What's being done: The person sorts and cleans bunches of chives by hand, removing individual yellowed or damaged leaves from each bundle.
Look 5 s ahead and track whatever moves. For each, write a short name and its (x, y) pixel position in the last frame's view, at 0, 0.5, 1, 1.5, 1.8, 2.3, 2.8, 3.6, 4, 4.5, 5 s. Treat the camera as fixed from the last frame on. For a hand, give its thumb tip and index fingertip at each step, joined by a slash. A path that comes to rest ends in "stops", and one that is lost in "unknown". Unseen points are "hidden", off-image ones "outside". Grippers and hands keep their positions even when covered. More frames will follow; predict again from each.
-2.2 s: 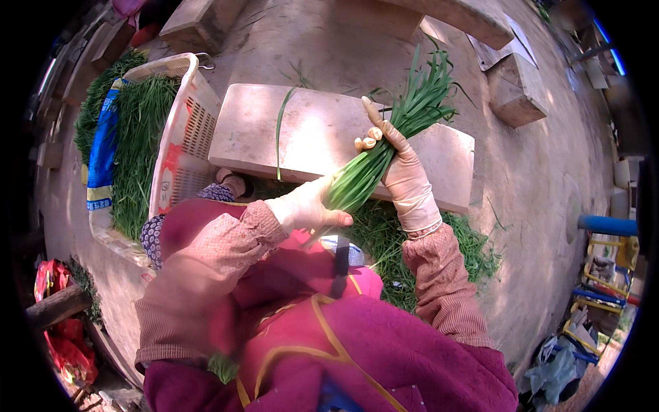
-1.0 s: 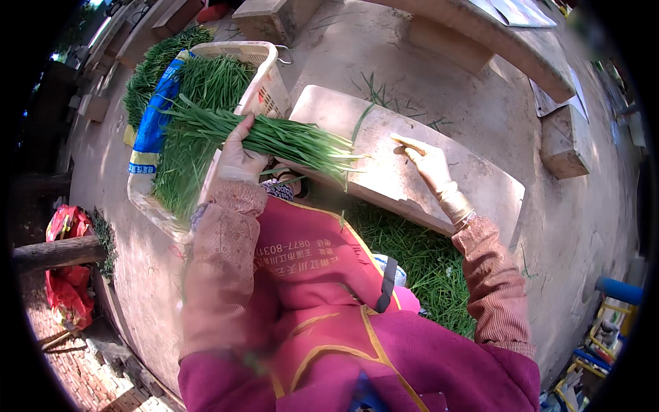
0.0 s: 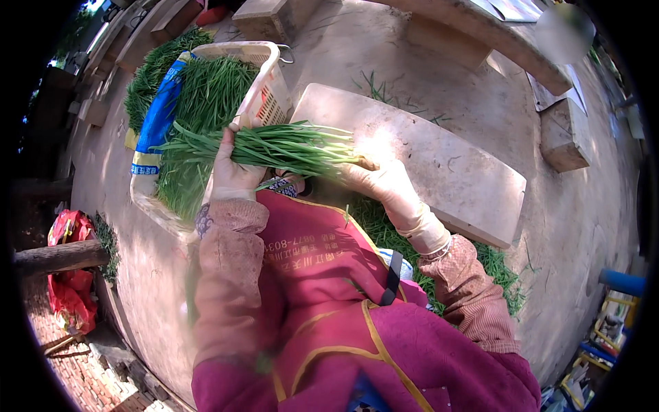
bunch of green chives: (263, 146) (258, 159) (256, 143) (240, 147) (245, 144) (236, 160) (238, 169) (226, 184) (236, 180) (247, 180) (266, 181)
left hand: (222, 131)/(230, 126) (225, 142)/(235, 139) (220, 137)/(234, 128) (220, 110)/(230, 95) (219, 100)/(233, 80) (201, 116)/(210, 95) (204, 122)/(214, 96) (191, 148)/(188, 124) (213, 148)/(217, 118) (226, 145)/(235, 119) (247, 148)/(255, 129)
right hand: (346, 170)/(332, 158) (395, 167)/(373, 164) (335, 195)/(321, 178) (405, 233)/(405, 232) (320, 229)/(307, 211) (388, 243)/(394, 250) (306, 238)/(307, 244) (366, 232)/(348, 223) (293, 227)/(294, 222) (338, 236)/(336, 215) (316, 211)/(320, 206)

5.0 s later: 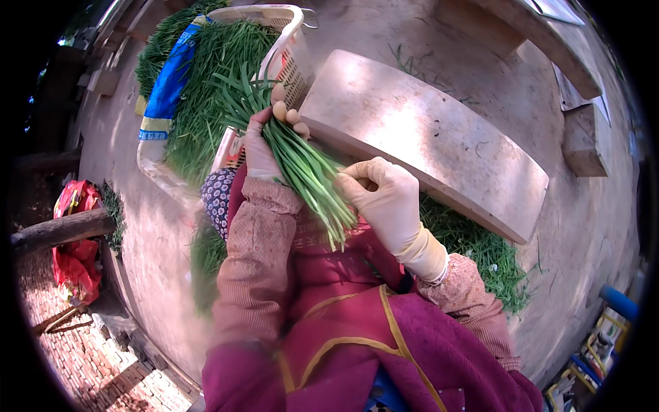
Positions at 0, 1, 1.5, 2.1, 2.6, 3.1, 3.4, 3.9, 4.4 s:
bunch of green chives: (286, 146) (263, 164) (267, 156) (317, 162) (353, 154) (416, 150) (413, 142) (400, 150) (398, 151)
left hand: (268, 108)/(278, 88) (231, 126)/(241, 100) (242, 127)/(252, 100) (301, 130)/(324, 109) (355, 126)/(361, 111) (313, 91)/(298, 83) (382, 194)/(377, 159) (400, 208)/(409, 195) (398, 209)/(401, 200)
right hand: (342, 182)/(347, 178) (423, 214)/(413, 206) (474, 191)/(448, 186) (375, 208)/(379, 203) (409, 194)/(403, 158) (429, 169)/(391, 152) (419, 157)/(388, 143) (439, 196)/(430, 193) (403, 200)/(406, 189)

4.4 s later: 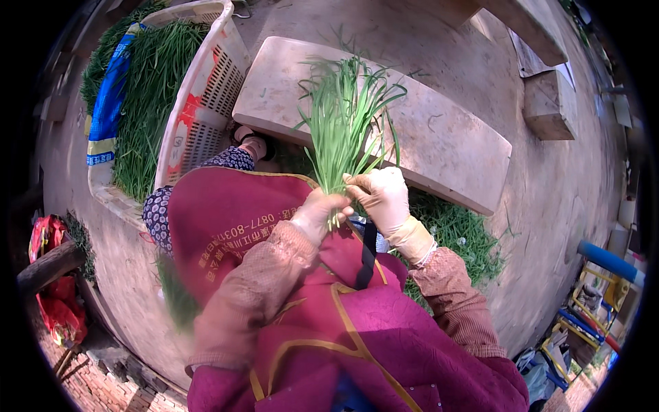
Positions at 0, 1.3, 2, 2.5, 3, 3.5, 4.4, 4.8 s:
bunch of green chives: (340, 136) (336, 134) (339, 133) (335, 134) (351, 148) (358, 148) (378, 137) (312, 58)
left hand: (347, 198)/(349, 188) (341, 190)/(347, 190) (342, 186)/(348, 187) (343, 184)/(350, 182) (356, 208)/(358, 204) (347, 201)/(344, 188) (364, 209)/(330, 144) (261, 115)/(262, 76)
right hand: (349, 189)/(351, 177) (359, 174)/(355, 180) (376, 195)/(374, 181) (386, 181)/(378, 183) (363, 172)/(335, 181) (350, 157)/(342, 160) (364, 147)/(353, 129) (326, 172)/(319, 148)

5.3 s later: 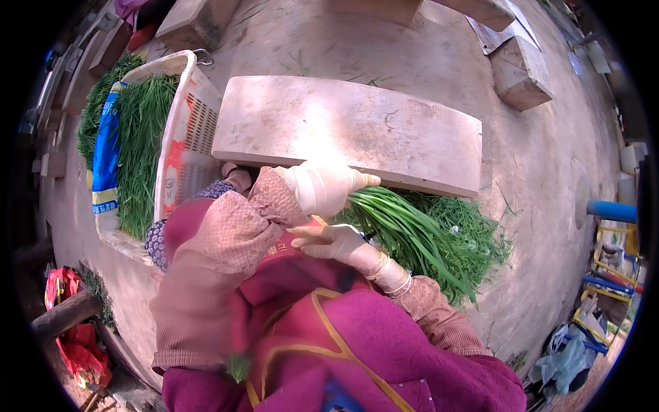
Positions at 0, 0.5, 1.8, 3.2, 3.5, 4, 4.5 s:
bunch of green chives: (404, 227) (342, 157) (309, 186) (352, 179) (338, 182) (323, 142) (323, 166)
left hand: (329, 199)/(375, 179) (270, 180)/(294, 136) (311, 242)/(320, 227) (279, 236)/(284, 206) (284, 209)/(300, 182) (295, 209)/(304, 180) (294, 244)/(273, 171)
right hand: (307, 255)/(295, 232) (332, 160)/(308, 150) (310, 178)/(288, 173) (352, 150)/(333, 148) (337, 155)/(314, 149) (328, 168)/(306, 171) (301, 176)/(293, 160)

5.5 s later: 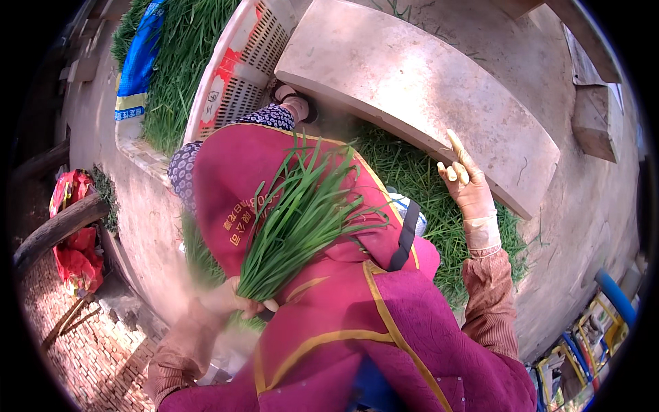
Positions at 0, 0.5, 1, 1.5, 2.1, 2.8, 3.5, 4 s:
bunch of green chives: (293, 225) (287, 230) (288, 229) (295, 224) (297, 226) (293, 243) (271, 253) (224, 222)
left hand: (258, 311)/(269, 299) (253, 312)/(265, 302) (254, 312)/(267, 301) (264, 308)/(275, 302) (267, 309)/(276, 298) (265, 310)/(280, 294) (211, 256)/(218, 233) (216, 283)/(202, 228)
right hand: (466, 155)/(448, 135) (384, 227)/(378, 214) (352, 214)/(359, 213) (376, 190)/(380, 196) (351, 218)/(352, 217) (308, 198)/(285, 186) (295, 287)/(289, 264) (247, 260)/(240, 236)

